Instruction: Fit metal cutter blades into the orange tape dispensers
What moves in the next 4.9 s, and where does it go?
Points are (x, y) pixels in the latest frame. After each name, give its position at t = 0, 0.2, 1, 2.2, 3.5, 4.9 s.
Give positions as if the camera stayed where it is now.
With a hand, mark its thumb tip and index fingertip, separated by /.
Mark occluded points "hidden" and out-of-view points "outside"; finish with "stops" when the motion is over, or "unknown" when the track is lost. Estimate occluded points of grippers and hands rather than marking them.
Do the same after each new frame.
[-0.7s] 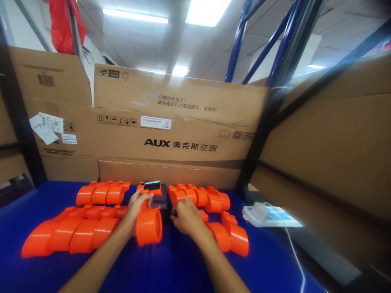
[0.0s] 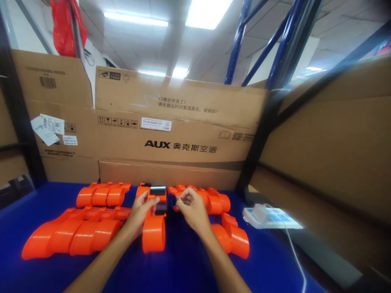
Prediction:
small blue plastic piece: (172, 200) (173, 200) (174, 196) (172, 195) (169, 196) (149, 192)
left hand: (159, 197)/(156, 197) (161, 198)/(160, 195) (164, 201)/(163, 196) (163, 200)/(163, 195) (162, 198)/(160, 187) (150, 188)/(162, 189)
right hand: (177, 196)/(182, 198) (176, 194)/(181, 193) (177, 194)/(179, 191) (171, 200)/(174, 207) (177, 193)/(175, 190) (170, 216)/(168, 208)

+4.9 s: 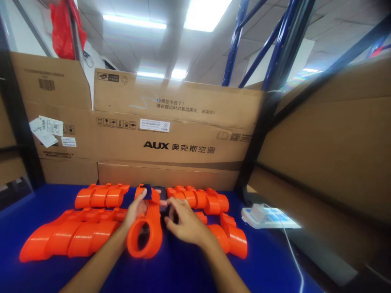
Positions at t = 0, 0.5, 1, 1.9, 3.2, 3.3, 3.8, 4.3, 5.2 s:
orange tape dispenser: (147, 230) (149, 229) (151, 228) (166, 218) (151, 200) (150, 200) (149, 202) (148, 202) (173, 206)
right hand: (169, 217)/(166, 209) (177, 212)/(174, 209) (174, 195)/(172, 195) (173, 201)/(170, 189) (163, 219)/(169, 189) (163, 218)/(170, 189) (163, 217)/(167, 192) (162, 219)/(165, 194) (189, 192)/(183, 206)

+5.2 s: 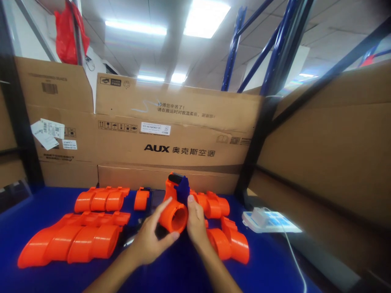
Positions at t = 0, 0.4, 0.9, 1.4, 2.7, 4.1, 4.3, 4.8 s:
orange tape dispenser: (173, 210) (167, 206) (130, 184) (131, 195) (129, 199) stops
orange tape dispenser: (115, 199) (115, 199) (115, 199) (115, 199) (121, 187) (149, 205) (145, 204) (133, 202)
left hand: (173, 233)/(169, 200) (164, 219)/(158, 199) (131, 184)/(127, 178) (139, 191)/(135, 188) (122, 197)/(127, 181) (140, 184)/(146, 193) unknown
right hand: (190, 195)/(184, 210) (187, 195)/(176, 205) (189, 191)/(174, 199) (189, 192)/(175, 201) (190, 192)/(174, 201) (156, 217)/(155, 217) (142, 224)/(138, 219) unknown

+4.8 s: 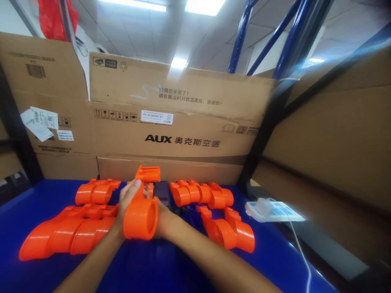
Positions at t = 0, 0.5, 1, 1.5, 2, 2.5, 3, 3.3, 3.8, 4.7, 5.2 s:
orange tape dispenser: (142, 212) (143, 211) (145, 211) (157, 220) (160, 220) (161, 222) (160, 221) (161, 221) (159, 220) (163, 225) (161, 225)
metal cutter blade: hidden hidden hidden (178, 181) (178, 184) (177, 186) (179, 185) (178, 185) (173, 184) (165, 188) (165, 186)

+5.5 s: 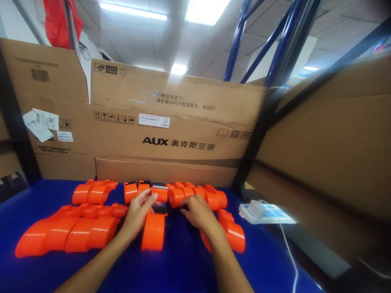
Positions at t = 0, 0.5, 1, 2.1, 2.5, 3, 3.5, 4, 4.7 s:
black plastic blade cover: hidden hidden (178, 204) (161, 193) (158, 190) stops
left hand: (156, 194)/(157, 188) (156, 193)/(158, 188) (156, 194)/(159, 188) (162, 201)/(161, 192) (160, 202)/(160, 197) stops
right hand: (183, 209)/(181, 205) (183, 213)/(181, 210) (180, 206)/(179, 202) (167, 201)/(162, 190) (190, 194)/(187, 193) (189, 206)/(191, 206) (189, 210)/(189, 208) (187, 218)/(182, 212) (177, 196)/(172, 192)

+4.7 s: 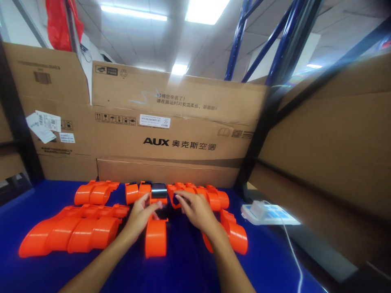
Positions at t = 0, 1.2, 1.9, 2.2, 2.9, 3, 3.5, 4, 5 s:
orange tape dispenser: (156, 230) (156, 230) (157, 229) (156, 229) (154, 240) (155, 237) (151, 240) (148, 229) (152, 239)
small blue plastic piece: hidden hidden hidden hidden (170, 200) (169, 200) (161, 198) (150, 191) (158, 199)
left hand: (161, 201)/(161, 196) (160, 198)/(160, 193) (161, 199)/(161, 193) (161, 199)/(161, 194) (165, 205)/(167, 190) (166, 207)/(168, 192) (164, 201)/(169, 193) (148, 187)/(156, 184) (157, 196)/(162, 191)
right hand: (178, 196)/(173, 193) (171, 201)/(172, 204) (169, 202)/(171, 207) (168, 202)/(171, 206) (172, 195)/(168, 188) (171, 195)/(168, 188) (164, 199)/(168, 196) (170, 219)/(167, 216) (181, 199)/(181, 198)

